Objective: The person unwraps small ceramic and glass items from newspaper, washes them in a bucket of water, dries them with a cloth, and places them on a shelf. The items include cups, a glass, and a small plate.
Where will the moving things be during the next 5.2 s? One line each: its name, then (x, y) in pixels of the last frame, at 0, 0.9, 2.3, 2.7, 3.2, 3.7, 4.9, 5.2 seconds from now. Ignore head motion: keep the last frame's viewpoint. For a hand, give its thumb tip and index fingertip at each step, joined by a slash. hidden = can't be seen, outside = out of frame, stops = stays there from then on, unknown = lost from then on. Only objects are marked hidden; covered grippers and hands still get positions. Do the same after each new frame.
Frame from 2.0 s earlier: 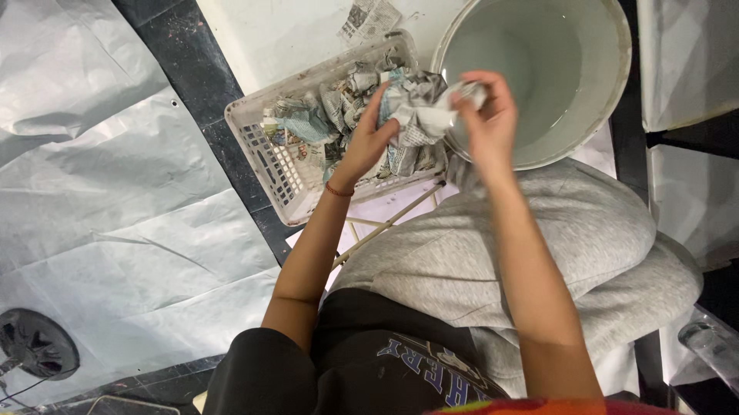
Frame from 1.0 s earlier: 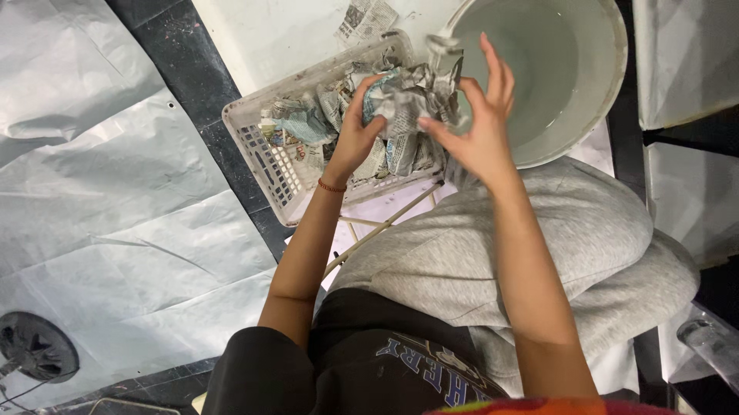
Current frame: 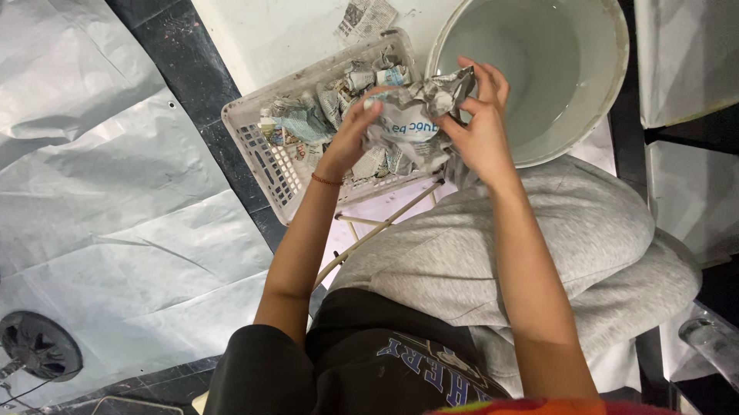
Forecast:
blue and white ceramic dish: hidden (334, 151) (501, 79) (502, 85) (512, 85) (503, 72) (491, 81) (491, 76)
crumpled newspaper sheet: (416, 112) (294, 126) (302, 121) stops
left hand: (379, 105)/(396, 92) (312, 163)/(299, 144) (492, 65)/(494, 70) (476, 64)/(485, 84) (491, 59)/(500, 77) (481, 47)/(488, 56) (485, 58)/(485, 64) (479, 54)/(474, 85)
right hand: (434, 120)/(435, 107) (339, 137)/(349, 138) (520, 87)/(527, 65) (505, 91)/(539, 67) (524, 62)/(532, 75) (523, 61)/(521, 70) (498, 74)/(519, 56) (520, 65)/(501, 75)

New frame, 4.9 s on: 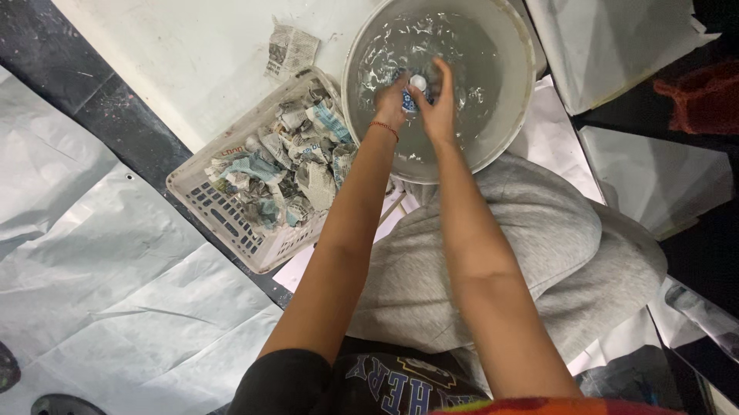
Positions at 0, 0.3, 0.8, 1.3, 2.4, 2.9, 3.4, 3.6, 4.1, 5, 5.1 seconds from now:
blue and white ceramic dish: (416, 90) (416, 83) (423, 93) (418, 75) (424, 88) (422, 94) (430, 72) (446, 63) (458, 84) (582, 143) (576, 143)
maroon cloth: (702, 101) (702, 101) (702, 101) (702, 101) (702, 101) (702, 101) (702, 101) (702, 101) (702, 101) outside outside
left hand: (406, 67)/(411, 70) (399, 65)/(406, 93) (417, 68)/(400, 70) (401, 60)/(411, 63) (417, 61)/(419, 81) (403, 68)/(427, 81) (419, 50)/(417, 50) (442, 72)/(445, 44) (425, 100)/(447, 84) (537, 104)/(624, 105) (537, 107)/(617, 97)
right hand: (413, 86)/(431, 62) (437, 69)/(425, 80) (433, 78)/(431, 72) (408, 95)/(403, 71) (426, 83)/(434, 82) (437, 88)/(432, 98) (450, 72)/(454, 70) (472, 66)/(471, 53) (464, 145)/(476, 113) outside outside

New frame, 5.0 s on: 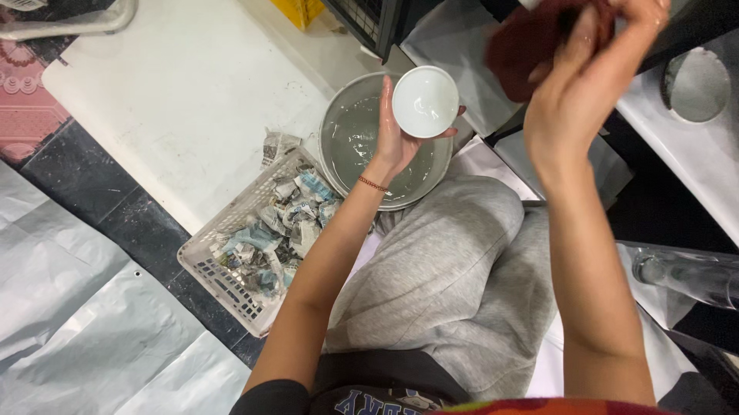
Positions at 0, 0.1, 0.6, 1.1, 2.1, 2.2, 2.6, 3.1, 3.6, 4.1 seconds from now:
blue and white ceramic dish: (425, 101) (422, 103) (401, 141) (396, 146) (400, 156) (406, 154) (410, 145) (414, 133) (422, 130) (432, 123)
maroon cloth: (543, 46) (534, 57) (408, 105) (397, 109) (440, 107) (438, 112) (403, 139) (412, 160) (419, 155) (431, 139)
left hand: (383, 79)/(439, 79) (384, 81)/(433, 76) (365, 123)/(394, 98) (380, 127)/(406, 119) (381, 132)/(402, 133) (386, 131)/(406, 130) (370, 128)/(404, 102) (410, 139)/(414, 112) (404, 130)/(427, 123) (374, 127)/(390, 109)
right hand: (590, 34)/(607, 10) (579, 53)/(596, 36) (407, 133)/(403, 106) (400, 123)/(406, 104) (491, 71)/(502, 81) (495, 67)/(495, 79) (380, 198)/(373, 170) (441, 133)/(441, 121) (432, 142)/(450, 117) (454, 146)/(449, 111)

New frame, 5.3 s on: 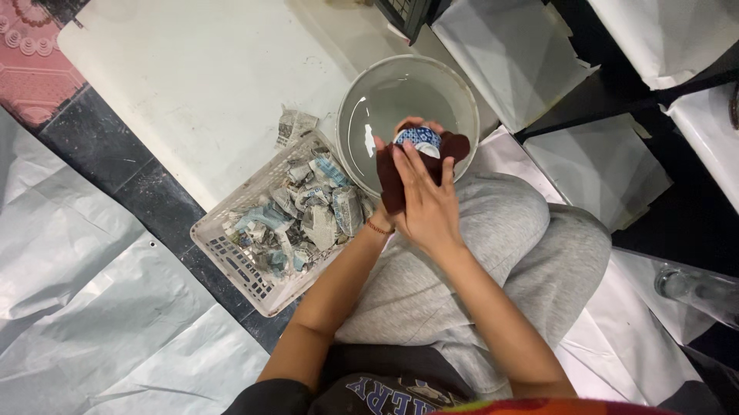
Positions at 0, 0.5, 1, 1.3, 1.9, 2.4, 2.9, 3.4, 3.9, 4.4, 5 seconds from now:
blue and white ceramic dish: (419, 144) (384, 135) (405, 152) (409, 168) (424, 146) (411, 179) (410, 177) (416, 170) (416, 166) (412, 157) (399, 203)
maroon cloth: (404, 171) (409, 152) (433, 143) (458, 140) (405, 163) (426, 153) (436, 158) (443, 168) (432, 182) (424, 198) (419, 231)
left hand: (377, 134)/(418, 123) (347, 122)/(380, 88) (388, 143)/(417, 131) (392, 162)/(427, 142) (364, 156)/(427, 118) (391, 174)/(433, 136) (409, 178)/(429, 140) (387, 149)/(428, 126) (405, 176)/(423, 125) (386, 159)/(411, 108) (373, 192)/(413, 149)
right hand: (389, 194)/(400, 153) (395, 204)/(383, 168) (432, 159)/(416, 134) (464, 143)/(464, 113) (402, 189)/(396, 169) (420, 166)/(418, 145) (430, 162)/(432, 143) (444, 166)/(442, 154) (427, 160)/(438, 153) (427, 199)/(439, 178) (412, 237)/(439, 222)

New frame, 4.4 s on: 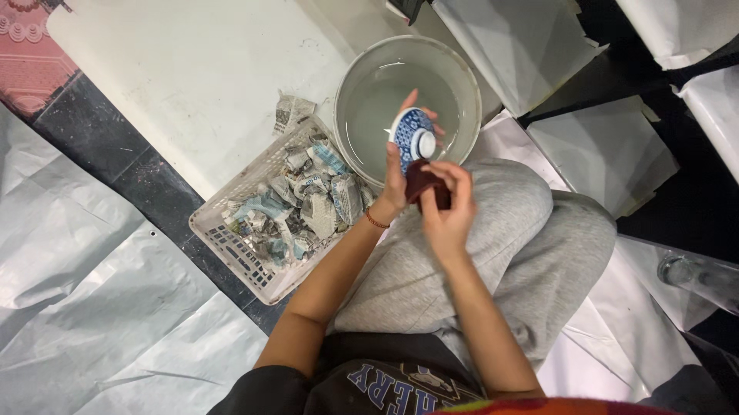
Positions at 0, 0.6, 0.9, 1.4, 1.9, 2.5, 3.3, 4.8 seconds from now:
blue and white ceramic dish: (415, 142) (402, 215) (377, 327) outside outside outside outside outside
maroon cloth: (426, 184) (421, 218) (404, 262) (437, 285) (457, 266) (511, 266) (426, 261) (696, 104)
left hand: (388, 144)/(414, 91) (373, 178)/(415, 134) (379, 258)/(409, 186) (326, 259)/(388, 174) (396, 278)/(442, 203) (429, 234)/(452, 204) (391, 231)/(457, 199) outside
right hand: (429, 185)/(442, 163) (414, 224)/(442, 208) (392, 262)/(421, 236) (505, 272)/(481, 236) (457, 267)/(450, 239) (482, 268)/(511, 253) (403, 284)/(413, 251) outside

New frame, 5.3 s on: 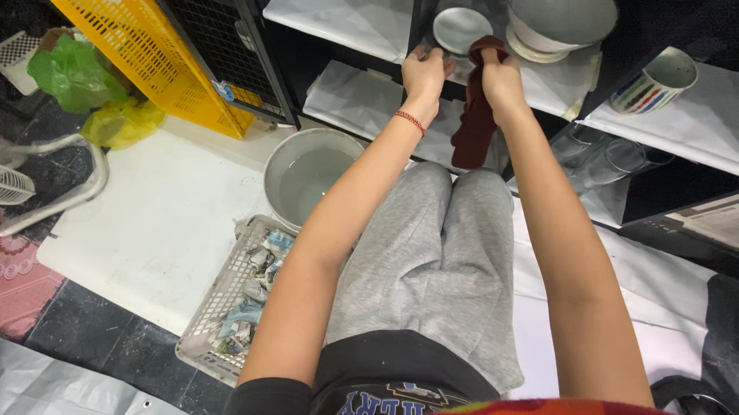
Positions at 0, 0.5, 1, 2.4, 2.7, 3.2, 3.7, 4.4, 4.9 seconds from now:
maroon cloth: (477, 106) (434, 138) (372, 113) hidden hidden hidden hidden hidden hidden
newspaper-wrapped cylindrical item: hidden hidden hidden (312, 284) (303, 284) (275, 273) (273, 265) (272, 278) (284, 273)
left hand: (438, 49)/(428, 43) (433, 145)/(428, 116) (351, 92)/(347, 79) (322, 290)/(310, 275) (308, 295)/(295, 289) (283, 290)/(274, 279) (233, 280)/(236, 276) (291, 286)/(278, 275) (272, 282)/(281, 275)
right hand: (489, 43)/(479, 56) (440, 110)/(441, 87) (395, 71)/(390, 58) (329, 278)/(328, 274) (323, 290)/(318, 272) (307, 284)/(290, 259) (312, 271)/(295, 246) (292, 289)/(295, 294) (306, 264)/(309, 277)

